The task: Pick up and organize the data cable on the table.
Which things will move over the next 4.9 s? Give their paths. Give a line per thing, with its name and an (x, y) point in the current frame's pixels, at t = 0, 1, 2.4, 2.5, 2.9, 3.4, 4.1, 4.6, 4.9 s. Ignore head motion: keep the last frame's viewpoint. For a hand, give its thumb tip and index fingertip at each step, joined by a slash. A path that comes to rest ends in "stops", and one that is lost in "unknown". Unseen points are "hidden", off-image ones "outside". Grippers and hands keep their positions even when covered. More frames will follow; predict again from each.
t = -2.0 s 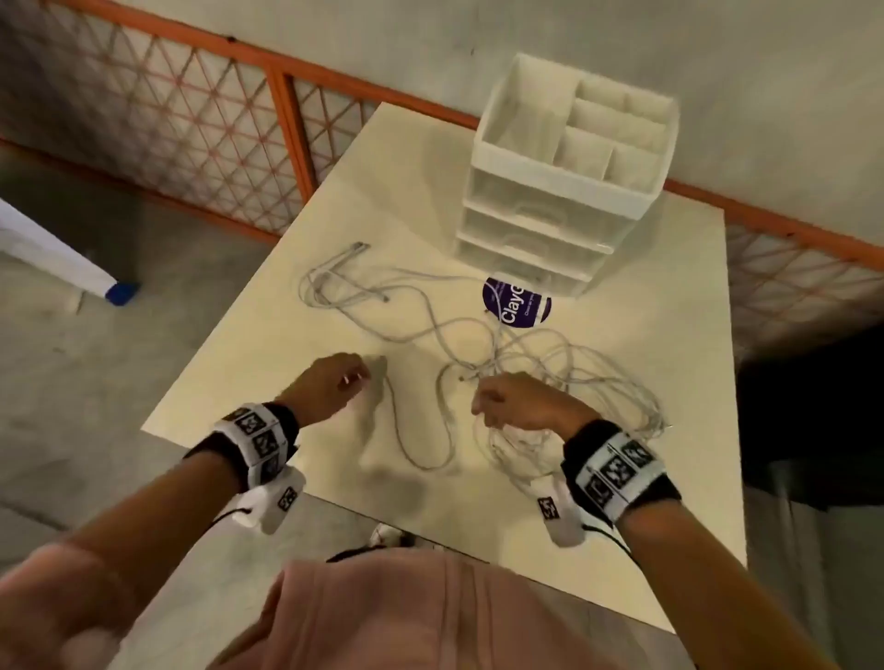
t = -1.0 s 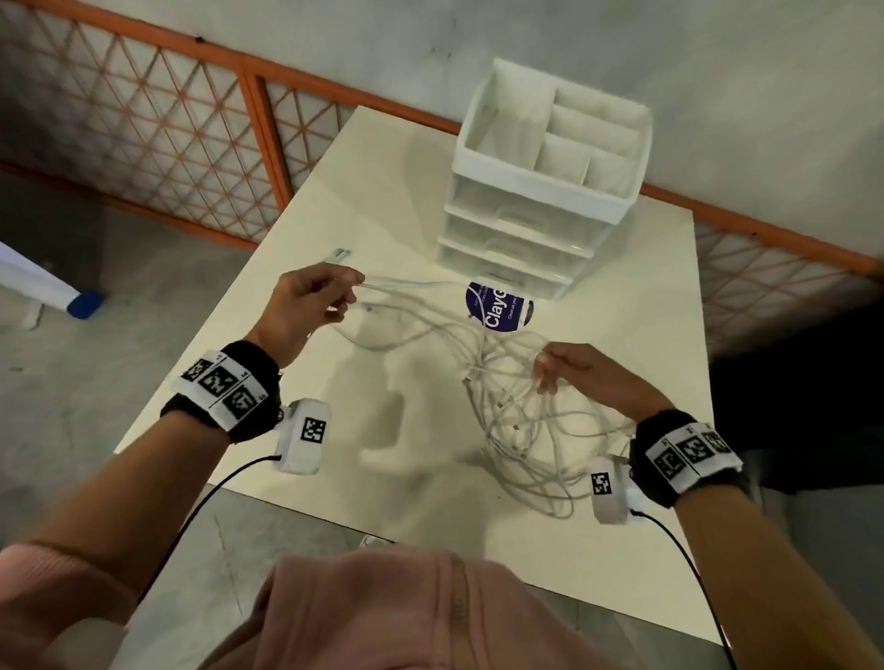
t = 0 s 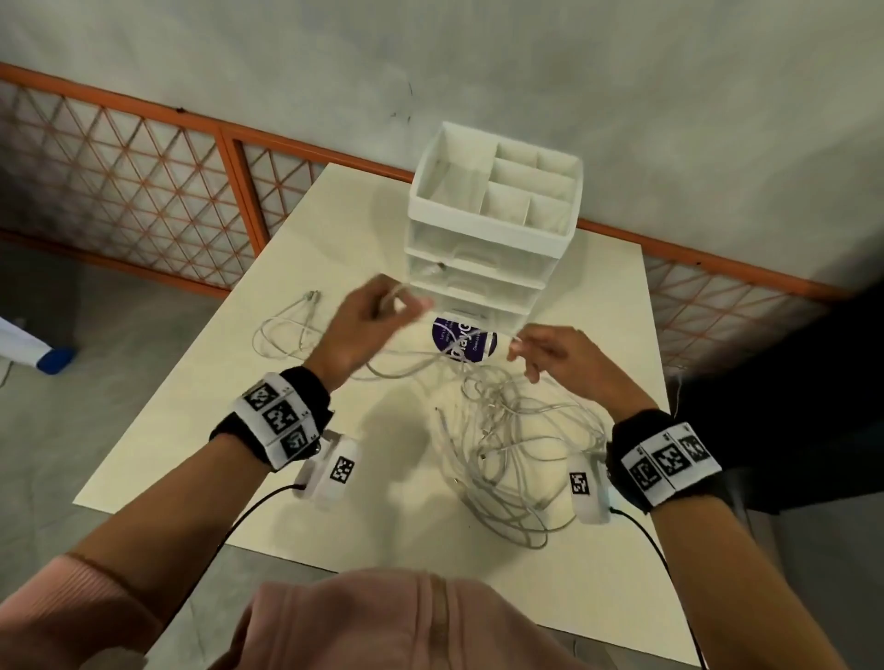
bunch of white data cables: (495, 407) (483, 378) (396, 409) (379, 415) (385, 394) (454, 389) (442, 391) (466, 390) (482, 390)
left hand: (424, 300)/(409, 308) (361, 299)/(362, 323) (288, 356)/(295, 376) (281, 351)/(288, 370) (279, 288)/(296, 296) (397, 240)/(408, 264) (418, 219)/(421, 249) (402, 260)/(374, 273) (457, 308)/(451, 326)
right hand: (510, 345)/(511, 362) (603, 193)/(594, 211) (352, 352)/(351, 344) (345, 354)/(346, 349) (367, 266)/(360, 269) (458, 233)/(455, 222) (382, 314)/(378, 308) (469, 356)/(472, 366) (473, 288)/(473, 303)

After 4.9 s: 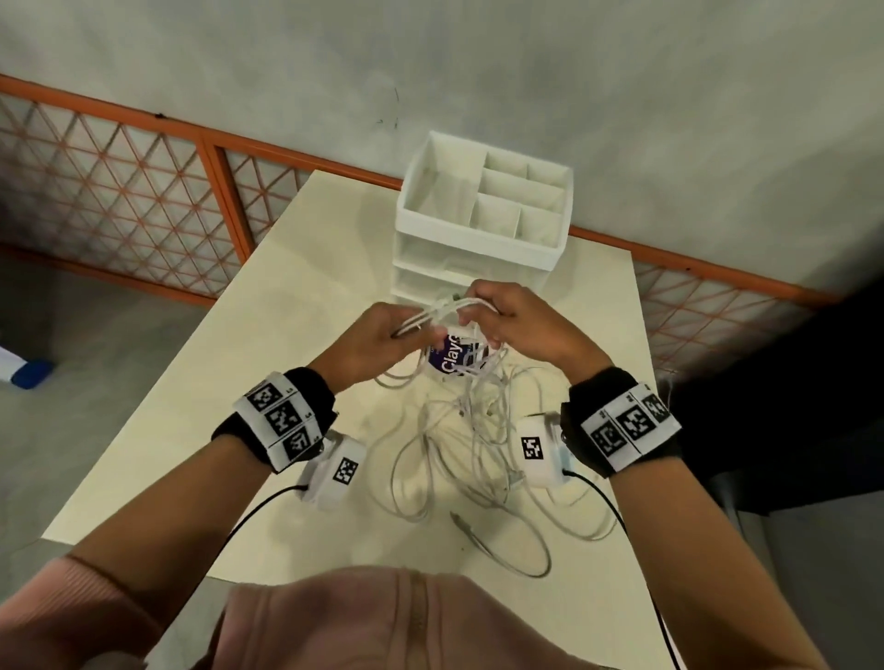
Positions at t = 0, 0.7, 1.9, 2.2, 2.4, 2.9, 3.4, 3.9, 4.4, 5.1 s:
bunch of white data cables: (472, 412) (496, 402) (484, 427) (454, 432) (478, 415) (470, 466) (473, 467) (470, 459) (462, 482) (460, 453)
left hand: (446, 327)/(439, 346) (353, 304)/(327, 289) (403, 264)/(416, 280) (416, 265)/(417, 290) (358, 232)/(370, 264) (359, 476)/(312, 473) (387, 499)/(369, 520) (413, 393)/(433, 430) (407, 350)/(415, 376) (405, 372)/(403, 389)
right hand: (463, 305)/(462, 321) (535, 338)/(534, 359) (548, 448)/(547, 395) (431, 366)/(428, 359) (494, 354)/(488, 375) (530, 472)/(535, 499) (473, 528)/(477, 518) (487, 394)/(491, 399) (433, 447)/(448, 466) (486, 399)/(498, 410)

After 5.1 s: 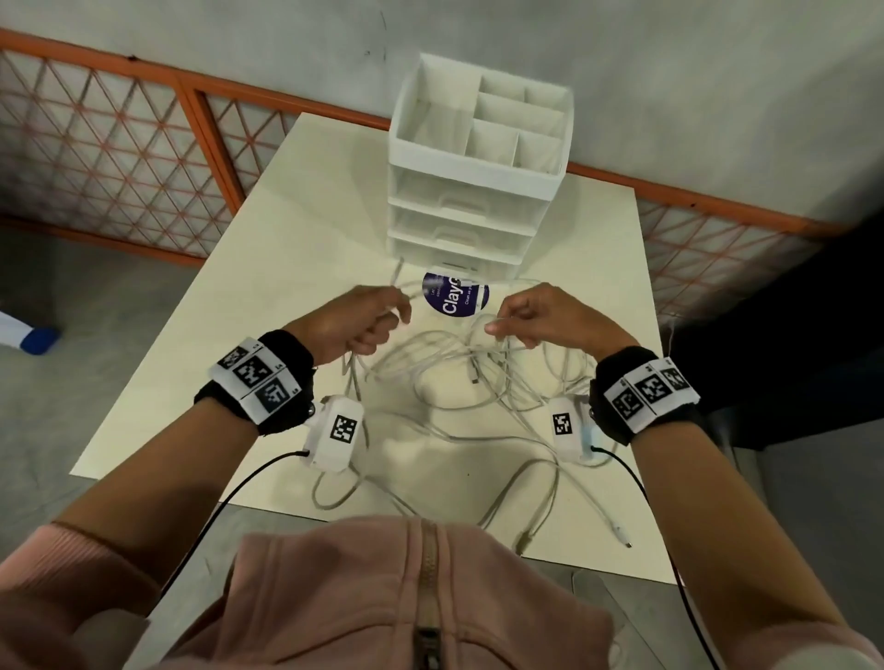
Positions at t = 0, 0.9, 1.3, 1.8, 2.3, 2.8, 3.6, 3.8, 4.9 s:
bunch of white data cables: (463, 380) (469, 371) (478, 379) (475, 384) (472, 390) (473, 414) (464, 403) (466, 397) (447, 397)
left hand: (405, 303)/(405, 319) (306, 190)/(317, 221) (387, 261)/(375, 231) (408, 289)/(402, 292) (405, 341)/(403, 332) (384, 434)/(390, 433) (422, 309)/(420, 335) (454, 312)/(467, 297) (425, 290)/(416, 277)
right hand: (487, 328)/(499, 339) (508, 345)/(517, 369) (521, 315)/(514, 327) (542, 332)/(552, 348) (577, 310)/(577, 317) (562, 424)/(557, 434) (544, 318)/(538, 312) (468, 293)/(482, 274) (437, 292)/(447, 308)

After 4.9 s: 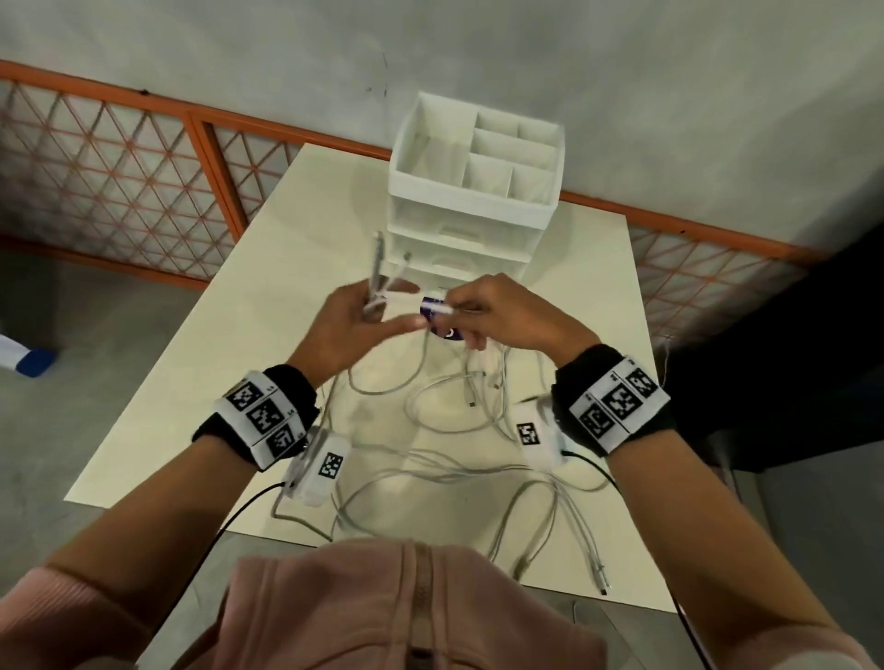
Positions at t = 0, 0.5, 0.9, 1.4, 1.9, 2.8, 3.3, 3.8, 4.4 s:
bunch of white data cables: (445, 421) (441, 437) (453, 430) (457, 444) (444, 453) (428, 444) (433, 446) (435, 443) (425, 441)
left hand: (423, 316)/(414, 304) (280, 264)/(286, 273) (434, 303)/(439, 280) (394, 392)/(394, 383) (414, 406)/(400, 439) (320, 260)/(338, 295) (404, 292)/(419, 300) (446, 329)/(457, 325) (319, 267)/(323, 276)
right hand: (435, 318)/(445, 333) (539, 345)/(549, 360) (455, 309)/(455, 316) (539, 393)/(538, 414) (459, 410)/(482, 424) (482, 381)/(493, 393) (481, 325)/(479, 326) (465, 320)/(466, 334) (562, 353)/(551, 366)

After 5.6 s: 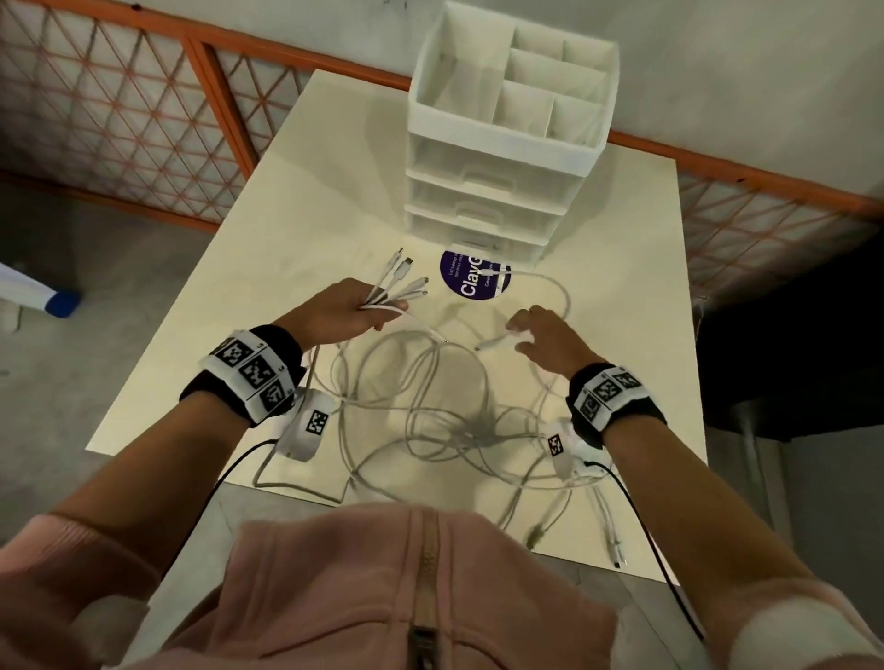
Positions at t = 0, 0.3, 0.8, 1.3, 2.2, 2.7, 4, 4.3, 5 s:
bunch of white data cables: (435, 414) (428, 407) (448, 398) (441, 404) (465, 420) (456, 412) (456, 397) (455, 394) (454, 389)
left hand: (410, 311)/(387, 334) (402, 286)/(371, 307) (448, 253)/(455, 277) (434, 239)/(441, 270) (491, 281)/(502, 265) (452, 268)/(456, 267) (465, 239)/(484, 251) (464, 244)/(484, 255) (463, 244)/(490, 248)
right hand: (519, 351)/(511, 333) (510, 342)/(509, 341) (457, 264)/(467, 253) (433, 292)/(439, 310) (523, 268)/(514, 313) (567, 371)/(573, 381) (484, 219)/(479, 224) (483, 222)/(484, 192) (471, 221)/(477, 205)

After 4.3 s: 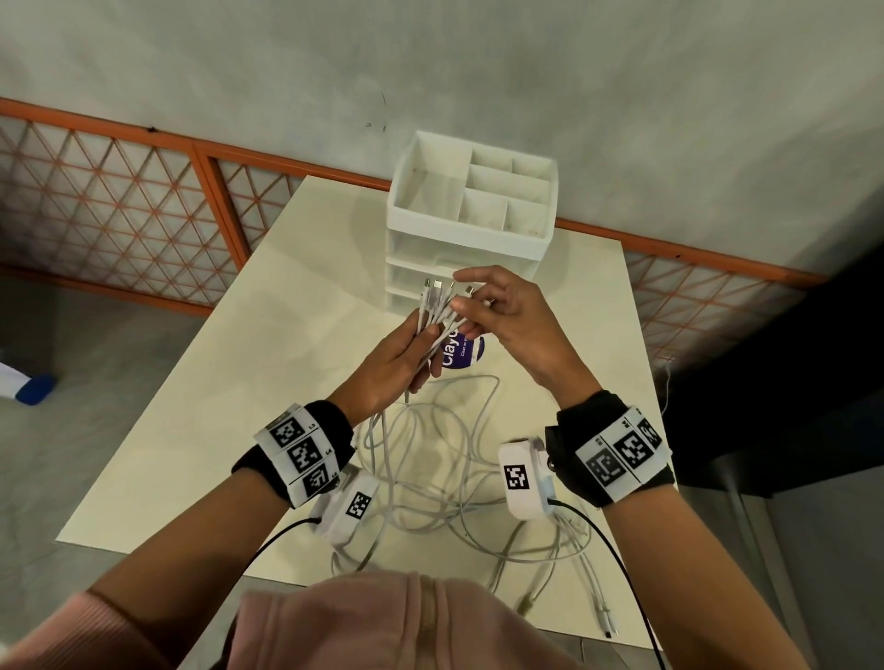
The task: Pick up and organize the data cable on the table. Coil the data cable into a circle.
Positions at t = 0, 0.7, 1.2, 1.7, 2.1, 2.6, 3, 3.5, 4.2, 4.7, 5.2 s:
bunch of white data cables: (435, 456) (435, 451) (430, 447) (426, 446) (407, 431) (437, 411) (464, 407) (509, 279) (457, 319) (459, 326) (449, 383)
left hand: (437, 320)/(455, 329) (437, 320)/(460, 323) (435, 315)/(443, 335) (445, 307)/(460, 307) (390, 234)/(395, 262) (340, 218)/(362, 233) (430, 306)/(408, 321) (334, 233)/(325, 262) (463, 325)/(454, 265) (448, 275)/(445, 288) (428, 275)/(393, 300)
right hand: (453, 302)/(453, 277) (442, 301)/(448, 288) (444, 295)/(462, 267) (423, 272)/(449, 258) (383, 356)/(382, 355) (445, 350)/(454, 350) (429, 299)/(441, 299) (521, 308)/(540, 321) (478, 261)/(476, 308) (483, 252)/(499, 301) (539, 325)/(543, 330)

